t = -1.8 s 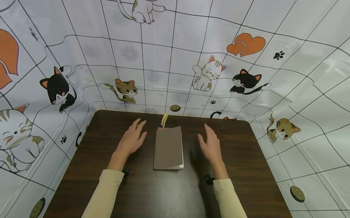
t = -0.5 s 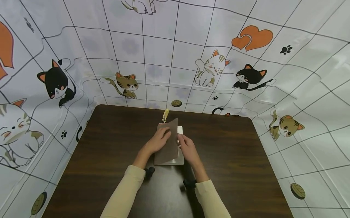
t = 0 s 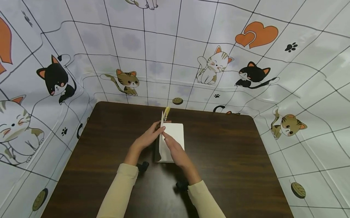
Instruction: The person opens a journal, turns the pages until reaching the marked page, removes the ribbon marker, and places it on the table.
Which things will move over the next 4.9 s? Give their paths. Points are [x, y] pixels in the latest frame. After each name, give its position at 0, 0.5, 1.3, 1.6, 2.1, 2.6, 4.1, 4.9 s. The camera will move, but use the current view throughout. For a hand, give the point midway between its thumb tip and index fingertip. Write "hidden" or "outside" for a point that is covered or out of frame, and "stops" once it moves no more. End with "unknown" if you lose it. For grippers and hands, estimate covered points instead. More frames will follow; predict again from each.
brown journal with white pages: [168, 141] [163, 141] [158, 141] stops
left hand: [160, 124] [151, 124] [139, 134] [137, 133] [137, 134] [138, 133] [139, 133] [141, 134]
right hand: [162, 134] [155, 141] [164, 149] [164, 151] [164, 153] [166, 155] [157, 146] [146, 152]

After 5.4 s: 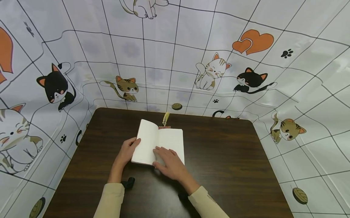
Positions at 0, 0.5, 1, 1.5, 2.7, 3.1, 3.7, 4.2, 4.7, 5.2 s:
right hand: [152, 156] [160, 160] [164, 161] [167, 162] [159, 147] [150, 155] [145, 161] [155, 157] [161, 162] [163, 162]

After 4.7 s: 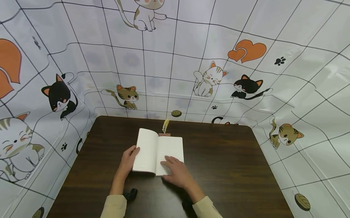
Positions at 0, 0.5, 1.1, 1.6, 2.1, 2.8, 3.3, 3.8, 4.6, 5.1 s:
right hand: [161, 168] [162, 168] [163, 169] [168, 166] [172, 156] [164, 153] [160, 152] [147, 158] [150, 158] [160, 165]

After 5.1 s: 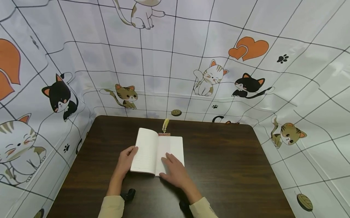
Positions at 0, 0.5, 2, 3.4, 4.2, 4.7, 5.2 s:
red bookmark with purple tassel: [164, 134] [164, 134] [164, 134] [164, 134] [167, 149] [170, 148] [171, 149]
right hand: [160, 165] [162, 166] [167, 159] [149, 162] [155, 163] [160, 161] [163, 161]

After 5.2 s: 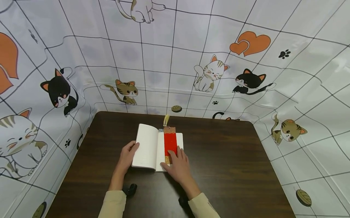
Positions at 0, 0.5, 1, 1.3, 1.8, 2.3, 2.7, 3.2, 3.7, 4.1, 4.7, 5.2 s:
red bookmark with purple tassel: [171, 145] [175, 143] [181, 139] [192, 132] [190, 138] stops
right hand: [163, 157] [175, 151] [185, 146] [194, 141] [195, 143] [186, 141] [164, 154] [162, 164] [164, 163] [163, 164] [167, 163] [174, 147]

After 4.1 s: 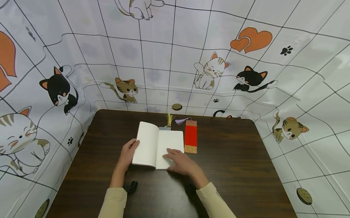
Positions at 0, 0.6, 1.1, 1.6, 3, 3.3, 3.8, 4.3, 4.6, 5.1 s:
right hand: [164, 162] [168, 161] [175, 145] [161, 152] [160, 164] [163, 162] [165, 162] [169, 157] [172, 148] [161, 147]

